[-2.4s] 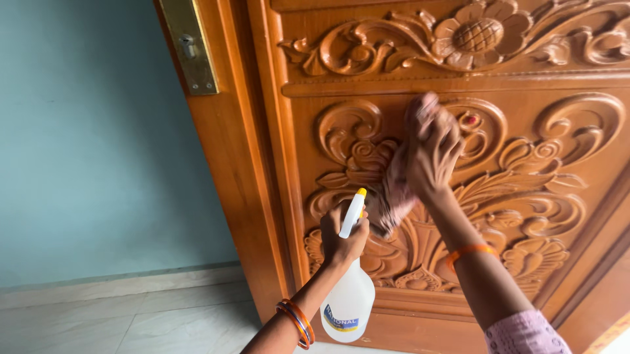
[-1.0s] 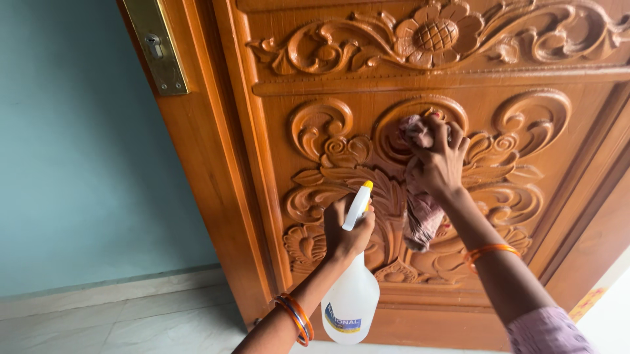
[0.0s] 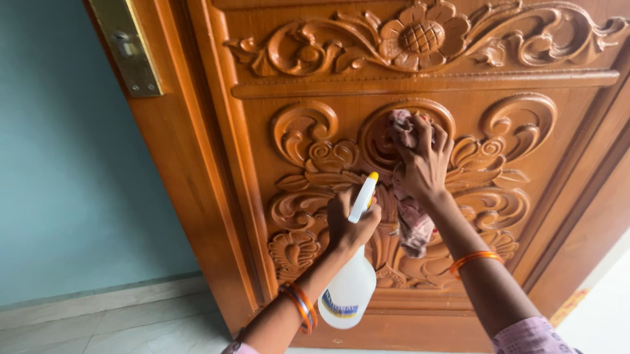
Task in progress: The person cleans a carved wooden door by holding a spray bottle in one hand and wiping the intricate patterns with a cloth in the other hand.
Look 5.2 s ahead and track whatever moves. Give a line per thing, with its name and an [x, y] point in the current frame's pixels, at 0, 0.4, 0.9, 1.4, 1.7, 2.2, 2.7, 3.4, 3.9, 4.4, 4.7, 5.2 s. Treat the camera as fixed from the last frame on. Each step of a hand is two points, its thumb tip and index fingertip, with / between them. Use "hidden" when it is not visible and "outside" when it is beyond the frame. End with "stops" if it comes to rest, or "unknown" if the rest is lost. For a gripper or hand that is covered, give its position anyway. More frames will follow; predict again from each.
white spray bottle with yellow nozzle: [351, 265] [400, 241] [441, 235] [416, 243] [400, 245] [378, 247] [354, 257] [356, 263] [352, 261] [353, 266] stops
pink patterned cloth: [407, 189] [437, 199] [505, 182] [504, 173] [445, 176] [415, 181] [419, 160] [413, 184] [431, 161] [393, 183] [388, 189] [383, 194]
left hand: [372, 206]/[373, 200] [429, 175]/[420, 172] [488, 160]/[482, 160] [450, 177]/[445, 178] [421, 184]/[421, 178] [385, 196]/[387, 177] [363, 200]/[368, 185] [364, 203]/[368, 191] [360, 204]/[366, 192] [363, 210]/[367, 201] stops
right hand: [405, 160]/[393, 131] [438, 171]/[442, 149] [527, 153]/[551, 121] [539, 142]/[568, 108] [457, 150]/[450, 138] [424, 151]/[424, 127] [419, 109]/[408, 95] [433, 150]/[431, 131] [429, 120]/[421, 106] [390, 147]/[391, 128] [375, 163]/[360, 147] [381, 154]/[370, 130]

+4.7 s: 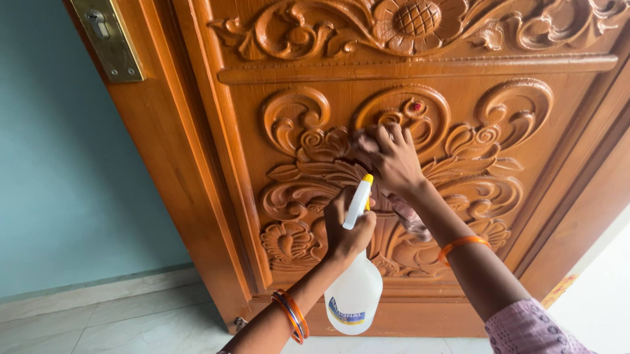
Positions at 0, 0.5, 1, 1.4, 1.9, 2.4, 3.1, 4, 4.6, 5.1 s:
white spray bottle with yellow nozzle: [355, 270] [355, 271] [369, 270] [375, 270] [380, 264] [390, 259] [404, 261] [402, 250] [409, 253] [410, 259]
pink patterned cloth: [392, 189] [386, 194] [446, 168] [424, 196] [426, 193] [466, 190] [489, 163] [482, 164] [517, 144] [510, 162]
left hand: [366, 211]/[368, 202] [366, 214]/[369, 205] [384, 213]/[388, 204] [392, 210]/[396, 201] [396, 206]/[402, 196] [412, 199]/[419, 189] [425, 201]/[432, 192] [424, 199]/[434, 190] [432, 201]/[441, 189] [429, 206]/[438, 197]
right hand: [379, 161]/[364, 144] [385, 152]/[373, 127] [450, 127]/[442, 108] [437, 170]/[438, 139] [428, 161]/[420, 145] [466, 153]/[446, 140] [502, 135]/[497, 102] [480, 137]/[469, 123] [569, 107]/[608, 69] [566, 115]/[574, 97]

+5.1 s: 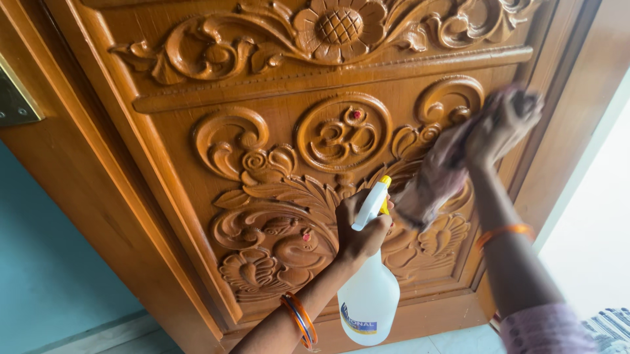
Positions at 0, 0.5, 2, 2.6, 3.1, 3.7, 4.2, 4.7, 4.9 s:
white spray bottle with yellow nozzle: [369, 275] [371, 280] [363, 293] [359, 289] [340, 297] [319, 302] [277, 318] [285, 314] [302, 306]
pink patterned cloth: [453, 159] [428, 181] [385, 196] [425, 197] [394, 223] [367, 236] [328, 242] [318, 239] [354, 236]
left hand: [382, 217]/[389, 206] [381, 225]/[388, 214] [372, 235]/[378, 223] [368, 233]/[375, 221] [358, 231]/[353, 226] [319, 231]/[315, 232] [273, 252]/[271, 248] [281, 256]/[280, 245] [303, 248]/[306, 237]
right hand: [495, 111]/[499, 94] [438, 152]/[437, 130] [388, 171]/[390, 152] [440, 160]/[444, 144] [409, 186]/[410, 170] [372, 203]/[375, 187] [338, 213]/[345, 190] [321, 204]/[317, 190] [348, 201]/[341, 190]

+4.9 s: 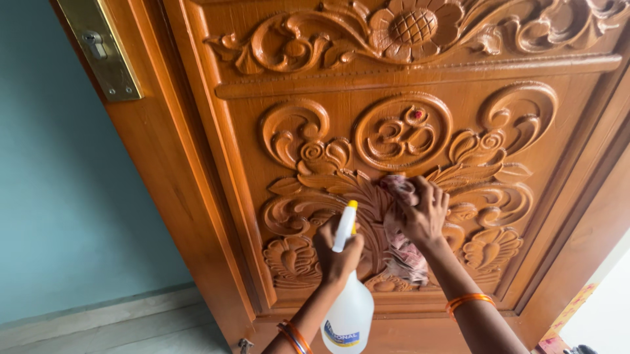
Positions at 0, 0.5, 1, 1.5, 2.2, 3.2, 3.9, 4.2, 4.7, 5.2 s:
white spray bottle with yellow nozzle: [348, 290] [375, 270] [381, 275] [381, 271] [387, 273] [396, 272] [408, 277] [405, 276] [418, 279] [428, 277]
pink patterned cloth: [401, 230] [419, 217] [430, 209] [453, 206] [427, 206] [459, 201] [439, 216] [439, 214] [487, 209] [486, 204]
left hand: [351, 236]/[354, 226] [372, 216]/[376, 203] [379, 224]/[386, 211] [377, 227]/[383, 213] [384, 229]/[390, 214] [394, 229]/[402, 214] [407, 236]/[414, 220] [403, 234]/[409, 218] [418, 235]/[427, 219] [430, 233]/[438, 217]
right hand: [397, 195]/[392, 183] [408, 199]/[407, 181] [437, 176]/[436, 165] [457, 168]/[461, 157] [414, 171]/[416, 157] [455, 172]/[454, 158] [445, 185]/[443, 173] [439, 188]/[439, 174] [498, 181]/[496, 171] [503, 171]/[499, 156]

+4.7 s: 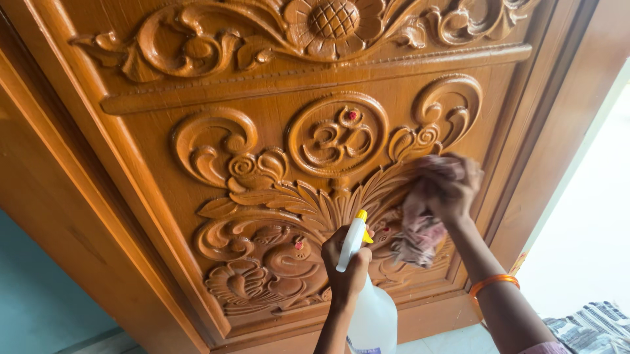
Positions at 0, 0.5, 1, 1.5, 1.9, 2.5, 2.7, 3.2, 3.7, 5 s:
white spray bottle with yellow nozzle: [367, 298] [376, 294] [380, 292] [369, 294] [330, 324] [280, 340] [255, 346] outside outside outside
pink patterned cloth: [422, 208] [420, 206] [442, 183] [457, 186] [367, 226] [306, 251] [290, 278] [245, 283] [245, 306] [246, 278]
left hand: [360, 250]/[367, 231] [373, 245]/[378, 227] [376, 248]/[382, 229] [358, 255]/[359, 229] [321, 271]/[330, 256] [259, 284]/[257, 268] [229, 300]/[224, 280] [222, 310]/[212, 314] [186, 320]/[182, 303] [172, 325]/[169, 303]
right hand: [428, 179]/[425, 170] [430, 170]/[425, 156] [464, 127]/[462, 118] [491, 131]/[491, 128] [381, 181]/[387, 170] [302, 233]/[318, 202] [278, 243]/[286, 230] [229, 266]/[247, 230] [222, 287]/[211, 274] [229, 249]/[224, 234]

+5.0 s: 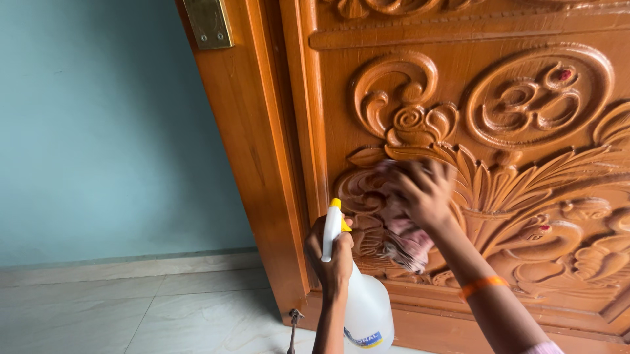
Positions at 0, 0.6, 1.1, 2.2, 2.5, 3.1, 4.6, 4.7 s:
white spray bottle with yellow nozzle: [356, 285] [359, 288] [355, 287] [376, 286] [377, 286] [361, 293] [384, 292] [384, 291]
pink patterned cloth: [402, 221] [387, 214] [407, 221] [412, 185] [429, 191] [403, 179] [472, 238] [469, 229]
left hand: [342, 236]/[341, 217] [346, 239]/[346, 219] [342, 238]/[342, 220] [366, 236]/[367, 218] [367, 237]/[369, 218] [353, 240]/[354, 220] [381, 241]/[383, 222] [380, 241]/[382, 221]
right hand: [390, 190]/[391, 175] [353, 165]/[346, 150] [378, 177]/[373, 157] [409, 136]/[407, 125] [450, 133]/[455, 123] [399, 125]/[398, 112] [471, 199]/[480, 194] [474, 186]/[486, 182]

